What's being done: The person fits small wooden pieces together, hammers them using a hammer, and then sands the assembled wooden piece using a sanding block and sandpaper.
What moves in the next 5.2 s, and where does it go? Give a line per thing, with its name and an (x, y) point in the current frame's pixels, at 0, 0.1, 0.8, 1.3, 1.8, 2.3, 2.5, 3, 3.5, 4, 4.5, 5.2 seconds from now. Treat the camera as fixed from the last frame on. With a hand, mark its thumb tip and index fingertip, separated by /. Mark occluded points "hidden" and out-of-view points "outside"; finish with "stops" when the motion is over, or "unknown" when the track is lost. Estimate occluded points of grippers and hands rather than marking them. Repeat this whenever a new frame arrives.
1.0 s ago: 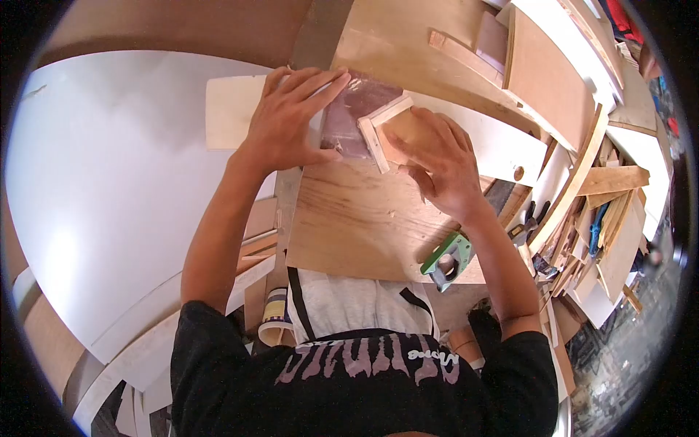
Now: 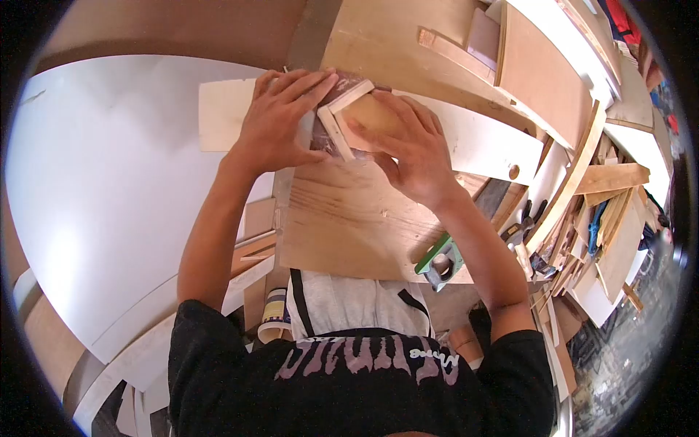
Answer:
small house-shaped wooden piece: (356, 119) (368, 124) (365, 121) (352, 122) (373, 125) (387, 129) (355, 119) (359, 119) (374, 122) (383, 127) (376, 124) (378, 127)
right hand: (377, 155)/(352, 124) (387, 160)/(365, 129) (386, 159)/(363, 127) (377, 157)/(350, 128) (393, 160)/(370, 127) (401, 165)/(381, 133) (380, 155)/(357, 124) (380, 155)/(356, 125) (394, 160)/(374, 128) (397, 161)/(377, 131) (391, 158)/(371, 127) (393, 163)/(374, 129)

